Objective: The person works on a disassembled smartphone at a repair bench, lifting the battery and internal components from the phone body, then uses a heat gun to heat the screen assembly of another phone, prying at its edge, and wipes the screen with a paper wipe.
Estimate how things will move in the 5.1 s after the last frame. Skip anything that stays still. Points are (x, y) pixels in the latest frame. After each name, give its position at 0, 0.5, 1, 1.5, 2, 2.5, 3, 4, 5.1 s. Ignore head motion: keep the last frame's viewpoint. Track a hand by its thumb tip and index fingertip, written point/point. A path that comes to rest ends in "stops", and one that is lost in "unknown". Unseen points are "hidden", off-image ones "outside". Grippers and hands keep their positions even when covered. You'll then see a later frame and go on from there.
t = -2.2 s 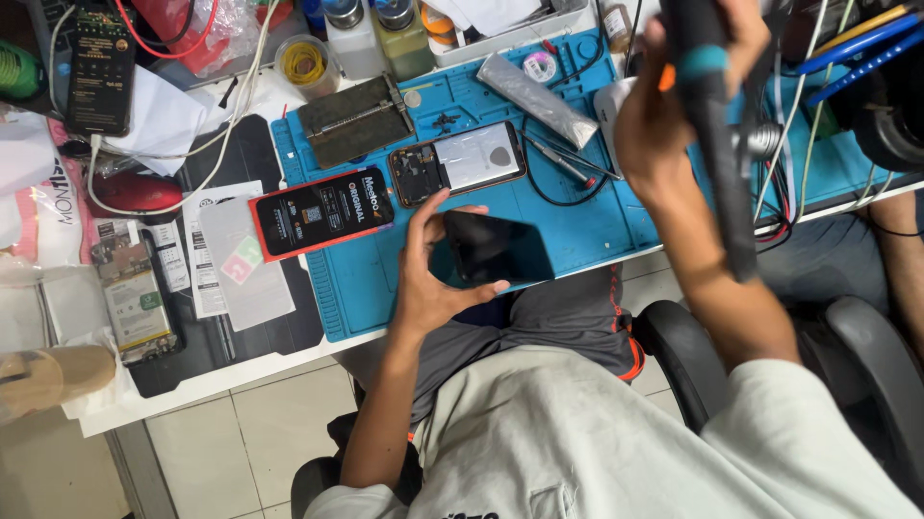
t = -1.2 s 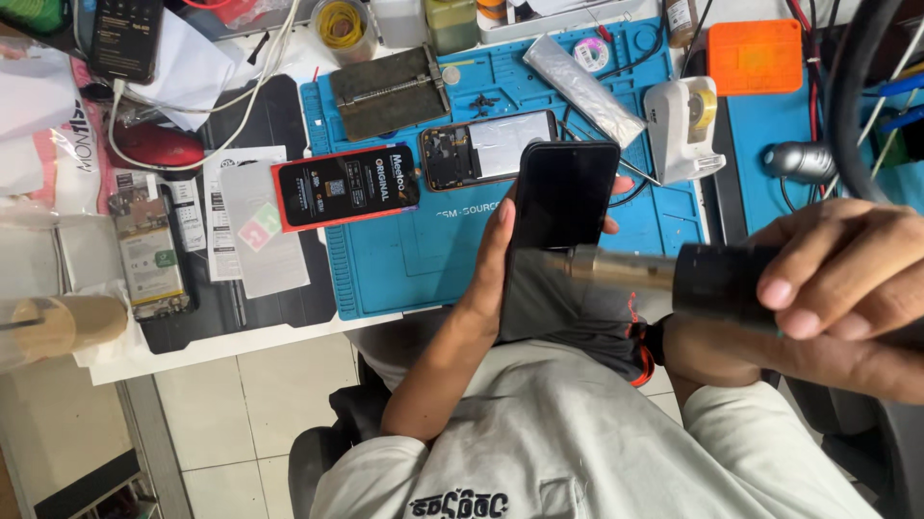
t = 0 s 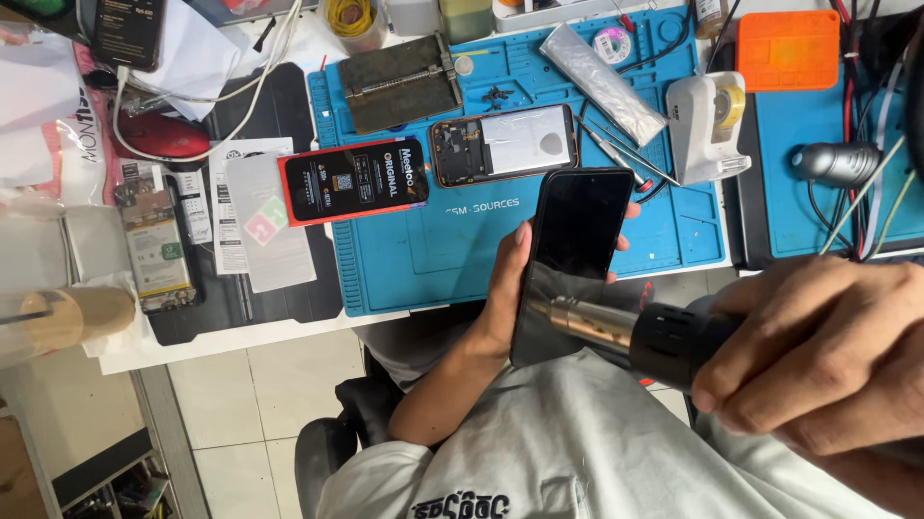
black phone screen assembly: (569, 264) (567, 264) (557, 271) (552, 263) (546, 252) (542, 239) (535, 219) (577, 254) (580, 262)
black heat gun with teal ring: (686, 347) (667, 341) (704, 213) (759, 200) (738, 236) (722, 286) (714, 329) (730, 219) (769, 186)
left hand: (523, 219)/(606, 205) (521, 216)/(606, 203) (508, 222)/(592, 218) (497, 217)/(587, 191) (486, 202)/(577, 182) (482, 187)/(567, 164) (473, 170)/(553, 139) (531, 206)/(604, 197) (533, 212)/(615, 191)
right hand: (782, 398)/(813, 402) (761, 386)/(808, 402) (798, 319)/(806, 268) (918, 289)/(872, 247) (906, 335)/(854, 282) (837, 362)/(834, 325) (783, 376)/(838, 370) outside/(861, 247) outside/(891, 205)

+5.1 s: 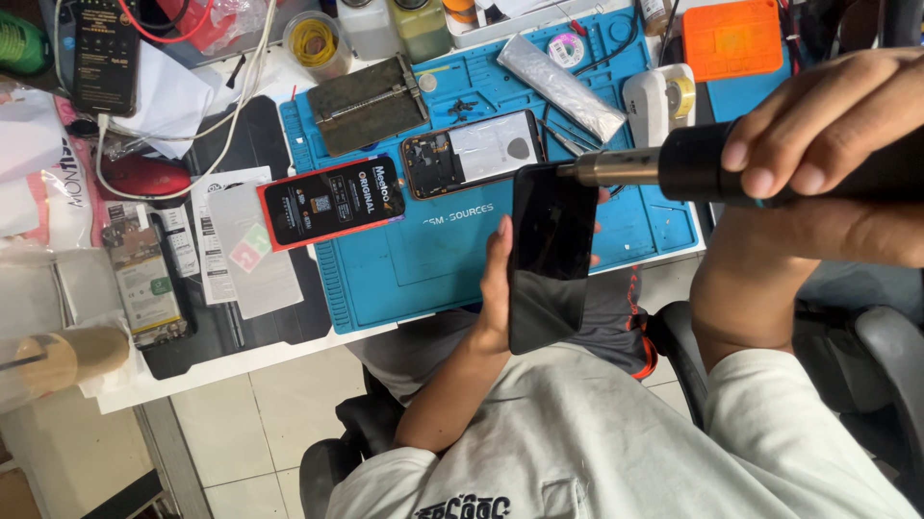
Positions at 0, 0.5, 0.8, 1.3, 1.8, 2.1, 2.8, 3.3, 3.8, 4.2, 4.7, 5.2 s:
black phone screen assembly: (552, 257) (542, 248) (530, 212) (498, 200) (526, 230) (539, 241) (518, 211) (528, 211) (570, 261) (589, 273) (560, 229) (545, 258)
black heat gun with teal ring: (707, 164) (622, 217) (712, 292) (662, 271) (724, 149) (713, 138) (731, 330) (921, 356) outside outside (915, 390) outside
left hand: (501, 213)/(579, 185) (489, 205)/(565, 184) (474, 176)/(543, 143) (435, 170)/(506, 120) (467, 195)/(545, 159) (487, 211)/(559, 177) (466, 175)/(527, 135) (467, 177)/(539, 127) (534, 216)/(600, 185) (562, 219)/(623, 214) (519, 180)/(599, 150) (504, 219)/(573, 190)
right hand: (893, 213)/(821, 170) (859, 230)/(801, 180) (764, 306)/(775, 272) (775, 313)/(805, 285) (901, 213)/(829, 156) outside/(831, 127) (706, 356)/(795, 321) outside outside outside (872, 391)/(863, 372) outside

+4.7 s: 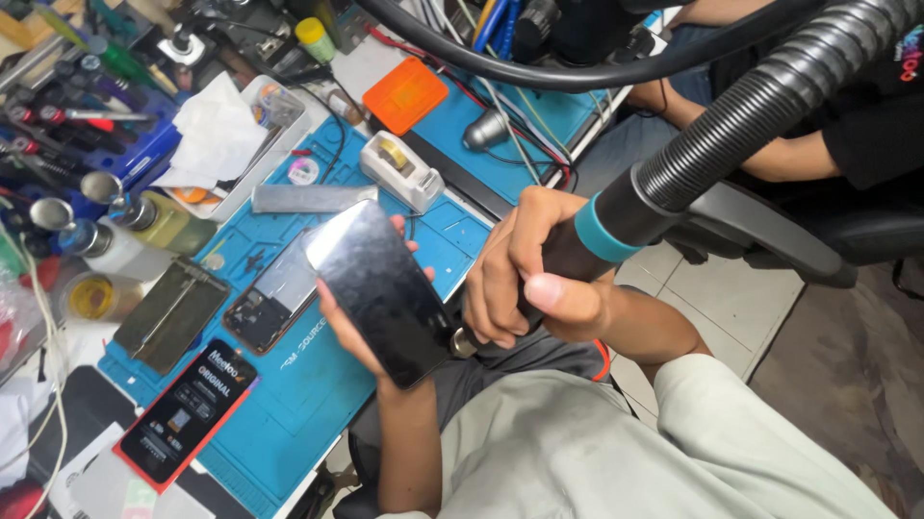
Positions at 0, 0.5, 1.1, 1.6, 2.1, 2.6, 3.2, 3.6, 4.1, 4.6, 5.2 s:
black phone screen assembly: (381, 294) (394, 322) (399, 318) (324, 298) (359, 320) (374, 305) (290, 301) (314, 309) (356, 319) (333, 315) (292, 325)
black heat gun with teal ring: (570, 254) (562, 153) (465, 200) (504, 278) (439, 166) (337, 225) (461, 245) (400, 237) (363, 174) (323, 303) (393, 314)
left hand: (315, 283)/(365, 218) (333, 318)/(377, 257) (335, 312)/(378, 261) (254, 310)/(292, 239) (288, 328)/(338, 254) (305, 309)/(355, 249) (213, 317)/(248, 241) (240, 325)/(282, 247) (289, 326)/(339, 255) (263, 326)/(310, 261) (214, 347)/(248, 267)
right hand: (540, 277)/(547, 263) (534, 166)/(541, 149) (468, 213)/(459, 163) (500, 307)/(504, 244) (508, 154)/(508, 130) (434, 199)/(412, 186) (467, 258)/(466, 205) (501, 199)/(469, 195) (430, 147)/(423, 136) (383, 287)/(395, 263) (442, 319)/(454, 285)

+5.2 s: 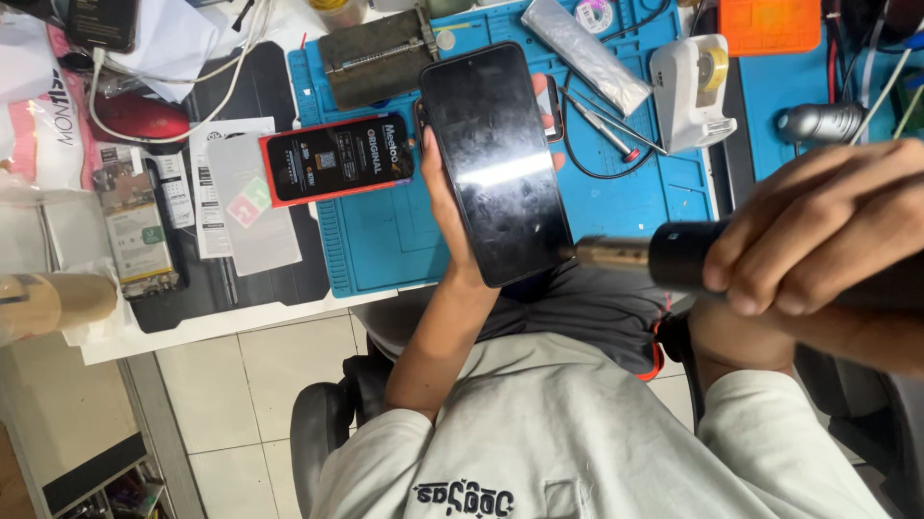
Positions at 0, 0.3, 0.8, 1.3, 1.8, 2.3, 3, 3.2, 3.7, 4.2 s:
black phone screen assembly: (497, 164) (517, 197) (558, 210) (531, 167) (533, 186) (552, 210) (462, 178) (479, 197) (517, 223) (476, 199)
black heat gun with teal ring: (690, 257) (732, 176) (708, 124) (832, 294) outside outside (886, 320) outside outside outside
left hand: (427, 129)/(506, 78) (448, 159)/(536, 109) (506, 166)/(570, 126) (472, 121)/(552, 86) (478, 141)/(555, 95) (510, 163)/(582, 146) (399, 141)/(471, 87) (420, 154)/(495, 104) (467, 162)/(538, 155) (415, 150)/(491, 99)
right hand: (762, 310)/(800, 288) (894, 221)/(867, 197) outside/(850, 151) (846, 305)/(839, 269) outside outside (829, 342)/(815, 303) (907, 284)/(907, 253) outside outside/(903, 242)

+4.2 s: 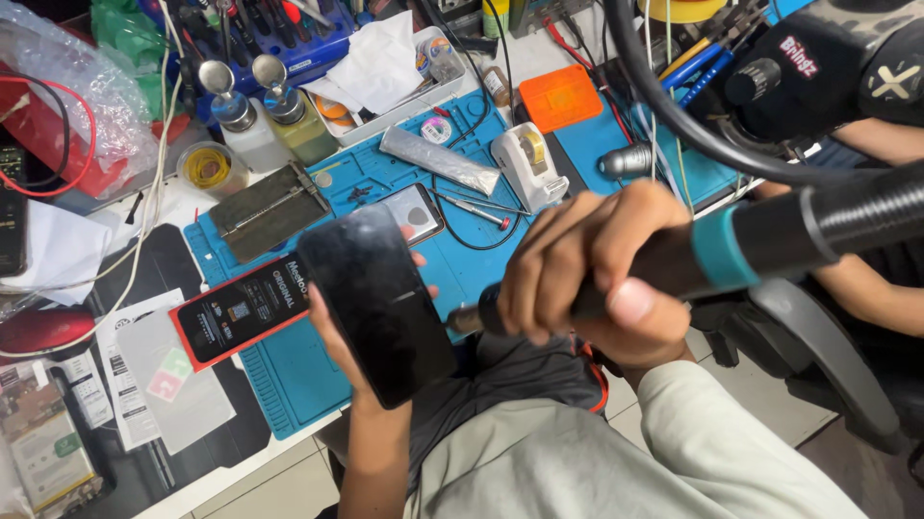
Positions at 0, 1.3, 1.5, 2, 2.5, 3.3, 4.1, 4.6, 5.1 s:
black phone screen assembly: (377, 306) (405, 317) (415, 315) (359, 315) (419, 319) (415, 331) (368, 267) (413, 294) (397, 282)
black heat gun with teal ring: (650, 268) (614, 170) (591, 176) (588, 275) (637, 224) (588, 219) (541, 357) (533, 215) (455, 330)
left hand: (307, 283)/(365, 221) (347, 289)/(406, 248) (365, 284)/(401, 247) (296, 293)/(360, 234) (365, 290)/(411, 246) (351, 301)/(411, 251) (301, 255)/(355, 205) (345, 276)/(412, 232) (330, 270)/(384, 221)
right hand: (620, 287)/(617, 264) (585, 173)/(590, 152) (565, 194)/(561, 175) (554, 311)/(556, 285) (635, 247)/(625, 214) (621, 204)/(622, 183) (572, 357)/(569, 318) (648, 245)/(627, 223) (556, 337)/(587, 297)

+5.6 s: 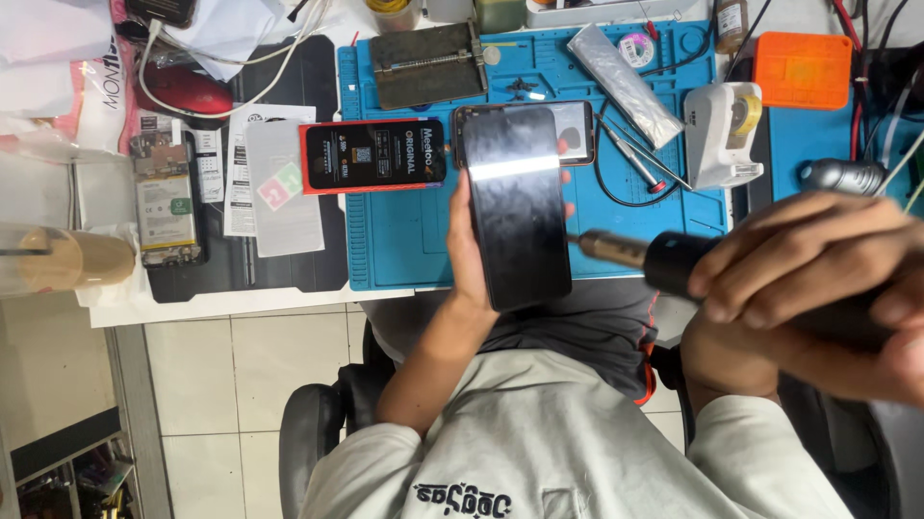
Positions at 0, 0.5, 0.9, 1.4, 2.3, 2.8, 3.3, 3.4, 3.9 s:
black phone screen assembly: (518, 209) (532, 254) (523, 228) (539, 223) (550, 220) (538, 209) (521, 203) (526, 209) (551, 244)
black heat gun with teal ring: (681, 265) (756, 243) (773, 325) (816, 231) (819, 195) (748, 298) (681, 272) (698, 243) (704, 175)
left hand: (462, 168)/(535, 135) (487, 212)/(550, 193) (477, 185)/(537, 161) (494, 178)/(558, 152) (504, 174)/(576, 151) (486, 169)/(561, 151) (464, 163)/(538, 129) (470, 172)/(545, 139) (500, 204)/(573, 183)
right hand: (868, 331)/(833, 300) (835, 246)/(807, 206) (795, 329)/(793, 299) (916, 227)/(814, 231) outside/(912, 147) (871, 322)/(833, 272) (917, 366)/(866, 294) outside/(857, 272) (885, 266)/(813, 202)

